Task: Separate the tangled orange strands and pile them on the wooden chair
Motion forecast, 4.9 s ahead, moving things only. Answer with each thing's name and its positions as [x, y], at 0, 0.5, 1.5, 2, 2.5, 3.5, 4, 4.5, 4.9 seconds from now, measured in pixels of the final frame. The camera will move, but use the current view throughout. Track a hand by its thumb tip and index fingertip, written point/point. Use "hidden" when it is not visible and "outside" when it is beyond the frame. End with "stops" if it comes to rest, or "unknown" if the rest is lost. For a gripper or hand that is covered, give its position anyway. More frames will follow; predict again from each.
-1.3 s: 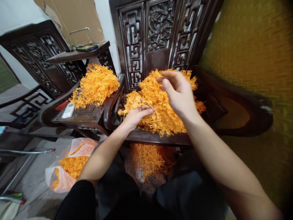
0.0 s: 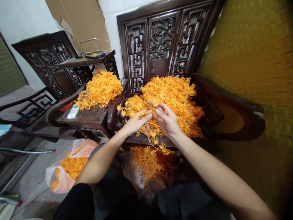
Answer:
branching orange strand: [146, 121] [147, 129] [151, 121] [146, 112] [142, 111] [130, 115] [139, 113] [134, 121] [131, 119]
left hand: [153, 115]/[155, 116] [155, 132]/[151, 140] [155, 118]/[152, 127] [148, 110]/[142, 118] [143, 109]/[136, 116] [131, 108]/[130, 119] [140, 112]/[136, 120] [138, 118]/[134, 126] [135, 113]/[132, 122]
right hand: [156, 109]/[155, 105] [147, 115]/[149, 115] [161, 89]/[160, 97] [154, 69]/[154, 83] [160, 69]/[160, 76] [144, 87]/[136, 96] [136, 82]/[143, 92] unknown

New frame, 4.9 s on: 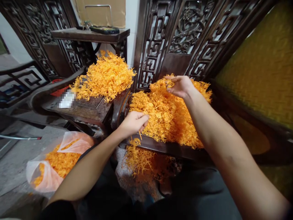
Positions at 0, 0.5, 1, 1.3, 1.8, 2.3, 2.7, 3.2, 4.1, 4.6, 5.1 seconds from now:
branching orange strand: [143, 123] [145, 121] [146, 125] [148, 119] [147, 130] [147, 118] [154, 121] [161, 143] [152, 135] [150, 112] [148, 113]
left hand: [149, 116]/[145, 127] [152, 117]/[147, 128] [153, 121]/[147, 132] [154, 113]/[150, 125] [157, 117]/[150, 132] [152, 102]/[147, 117] [163, 107]/[157, 113] [173, 147]/[161, 147] [170, 123]/[162, 133] [157, 99]/[153, 94] [155, 100]/[157, 101]
right hand: [172, 78]/[164, 79] [162, 85]/[160, 82] [181, 90]/[179, 89] [162, 106]/[157, 101] [180, 88]/[178, 95] [159, 106]/[163, 113] [158, 122]/[163, 126] [224, 123]/[203, 116] [181, 94]/[182, 100] [165, 88]/[164, 95] [185, 76]/[184, 86]

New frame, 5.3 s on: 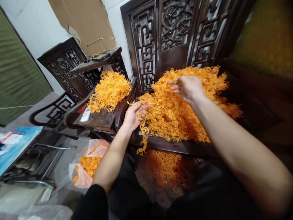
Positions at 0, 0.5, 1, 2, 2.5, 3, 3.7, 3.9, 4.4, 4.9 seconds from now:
branching orange strand: [143, 116] [143, 105] [145, 115] [127, 95] [149, 118] [178, 131] [156, 128] [153, 125] [157, 128] [160, 139]
left hand: [141, 103]/[145, 103] [138, 102]/[138, 101] [146, 104]/[141, 103] [119, 96]/[127, 108] [173, 140]/[164, 142] [150, 121]/[152, 114] [156, 117]/[153, 114] [151, 114]/[147, 110] [160, 119]/[156, 132] [158, 119]/[156, 134]
right hand: [175, 75]/[180, 78] [161, 81]/[163, 93] [153, 89]/[153, 98] [147, 86]/[147, 81] [148, 93]/[145, 97] [176, 72]/[163, 84] [157, 92]/[151, 92] [152, 98]/[147, 97] [173, 82]/[164, 96] [201, 62]/[184, 79]

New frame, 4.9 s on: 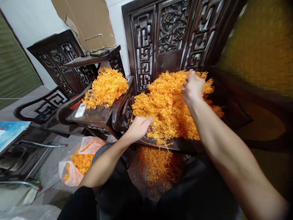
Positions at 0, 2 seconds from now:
branching orange strand: [154, 133] [164, 135]
left hand: [153, 115]/[150, 129] [167, 125]/[158, 134]
right hand: [193, 66]/[178, 81] [181, 71]/[186, 84]

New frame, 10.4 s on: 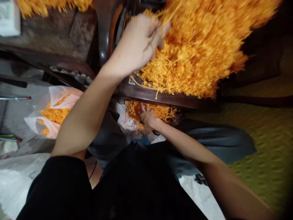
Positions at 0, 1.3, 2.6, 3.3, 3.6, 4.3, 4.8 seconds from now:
branching orange strand: [149, 58] [179, 34] [190, 51] [193, 54] [196, 60] [186, 41] [169, 50]
left hand: [174, 23]/[166, 51] outside/[191, 26] outside/[192, 26] outside/[201, 30] outside/[196, 46] outside/[179, 43] outside/[175, 34]
right hand: [139, 122]/[137, 113] outside outside outside outside outside outside

